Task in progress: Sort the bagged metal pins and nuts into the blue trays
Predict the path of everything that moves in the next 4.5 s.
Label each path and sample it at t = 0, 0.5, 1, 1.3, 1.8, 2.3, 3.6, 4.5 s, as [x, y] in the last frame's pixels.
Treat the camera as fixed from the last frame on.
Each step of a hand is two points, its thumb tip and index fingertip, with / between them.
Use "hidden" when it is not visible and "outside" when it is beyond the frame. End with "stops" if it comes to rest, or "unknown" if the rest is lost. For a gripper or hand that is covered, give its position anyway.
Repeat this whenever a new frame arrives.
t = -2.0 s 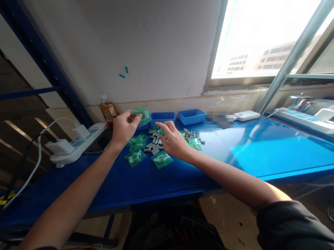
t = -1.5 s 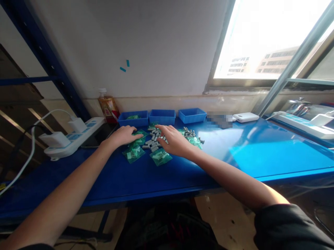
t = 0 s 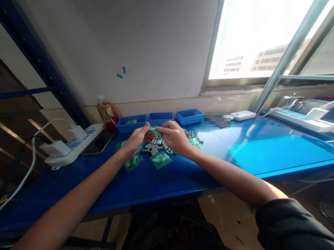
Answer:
small green plastic bag: [153, 131] [134, 120] hidden hidden hidden hidden hidden hidden
small green plastic bag: [120, 146] [120, 146] [131, 126] [160, 130] [150, 126] [138, 120] hidden hidden
small green plastic bag: [135, 148] [135, 148] [135, 148] [135, 148] [135, 148] [137, 147] [150, 130] [136, 120]
left hand: [152, 124]/[157, 134] [133, 125]/[130, 124] [132, 131]/[128, 128] [158, 141]/[158, 140] [146, 127]/[145, 128] [140, 149]/[140, 141] [151, 122]/[153, 131] [130, 161]/[132, 153]
right hand: [163, 132]/[155, 130] [158, 137]/[155, 135] [154, 139]/[153, 141] [159, 127]/[161, 136] [157, 140]/[153, 134] [157, 142]/[156, 138] [159, 137]/[153, 139] [167, 135]/[156, 131]

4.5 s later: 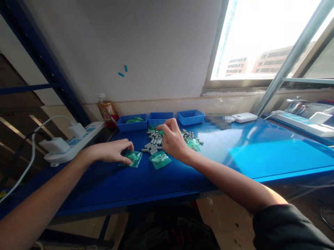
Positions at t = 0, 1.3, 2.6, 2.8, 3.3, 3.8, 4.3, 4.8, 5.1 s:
small green plastic bag: [132, 158] [156, 134] [147, 121] [137, 118] [134, 120] hidden hidden hidden hidden
small green plastic bag: hidden hidden [176, 149] [176, 149] [175, 146] [164, 133] [160, 128] [135, 119] hidden
left hand: [128, 161]/[131, 152] [155, 139]/[162, 136] [141, 119]/[143, 126] [135, 118]/[138, 125] [156, 140]/[156, 138] [158, 131]/[160, 138] [154, 132]/[155, 130] [141, 131]/[139, 127] [146, 135]/[146, 134]
right hand: [167, 136]/[156, 131] [162, 128]/[160, 137] [166, 131]/[156, 124] [171, 139]/[167, 130] [175, 153]/[169, 143] [171, 133]/[167, 133] [159, 131]/[157, 133] [162, 144]/[162, 140] [158, 171]/[157, 160]

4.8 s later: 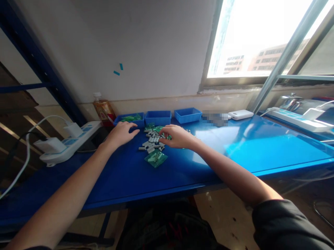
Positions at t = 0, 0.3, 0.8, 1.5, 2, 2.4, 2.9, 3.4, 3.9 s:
small green plastic bag: [156, 158] [151, 160] [155, 134] [154, 127] [158, 122] [151, 126] [160, 125] [136, 111] [130, 117]
left hand: [137, 129]/[136, 126] [143, 134]/[143, 132] [150, 123]/[153, 133] [146, 131]/[154, 130] [149, 122]/[150, 124] [150, 124]/[149, 120] [157, 134]/[160, 129] [136, 114]/[135, 116] [146, 126]/[153, 125]
right hand: [158, 142]/[158, 138] [155, 168]/[153, 158] [159, 132]/[157, 133] [159, 122]/[161, 131] [164, 122]/[165, 127] [158, 132]/[156, 129] [164, 123]/[163, 125] [159, 130]/[155, 126] [168, 130]/[168, 127]

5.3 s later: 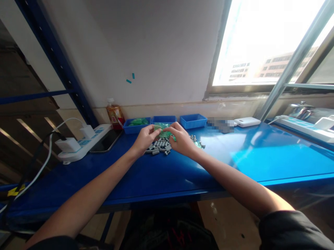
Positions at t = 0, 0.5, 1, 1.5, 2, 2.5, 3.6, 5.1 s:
small green plastic bag: [163, 130] [161, 133] [142, 118] hidden hidden hidden hidden hidden
small green plastic bag: [165, 134] [165, 134] [165, 134] [165, 134] [169, 133] [164, 127] [163, 134] hidden
left hand: [162, 129]/[163, 131] [161, 127]/[164, 138] [142, 113]/[140, 115] [156, 118]/[155, 117] [168, 133]/[166, 131] [160, 128]/[160, 120] [166, 127]/[164, 126] unknown
right hand: [171, 138]/[164, 132] [169, 134]/[162, 134] [163, 139]/[160, 135] [171, 130]/[169, 127] [175, 130]/[174, 128] [172, 130]/[173, 131] [168, 136]/[161, 140] [180, 130]/[178, 128]

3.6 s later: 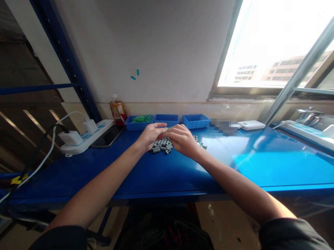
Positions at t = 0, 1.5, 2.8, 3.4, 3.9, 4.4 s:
small green plastic bag: [180, 139] [180, 139] [168, 131] [130, 103] hidden hidden
right hand: [170, 135]/[163, 138] [183, 129]/[180, 127] [172, 131]/[167, 131] [169, 138]/[163, 132] [169, 137]/[166, 132] [197, 152]/[192, 141]

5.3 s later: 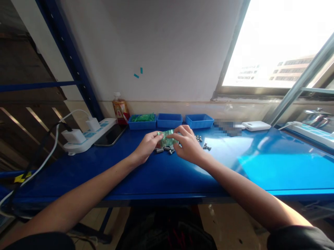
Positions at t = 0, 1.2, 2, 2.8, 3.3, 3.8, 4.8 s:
small green plastic bag: [166, 138] [146, 116] [147, 117] hidden hidden hidden hidden
pile of small metal nuts and bolts: [200, 140] [200, 140] [200, 140] [200, 140] [200, 140] [200, 140] [173, 143]
small metal bolt: hidden hidden hidden [188, 155] [179, 150] hidden hidden
left hand: [166, 132]/[168, 136] [142, 116]/[144, 115] [143, 121]/[144, 122] [156, 135]/[159, 135] [156, 134]/[159, 136] [158, 137]/[159, 137] [164, 140]/[170, 134]
right hand: [174, 141]/[168, 139] [170, 144]/[163, 136] [175, 139]/[173, 133] [181, 135]/[180, 133] [183, 153]/[181, 155] [195, 125]/[196, 121] [169, 146]/[169, 138]

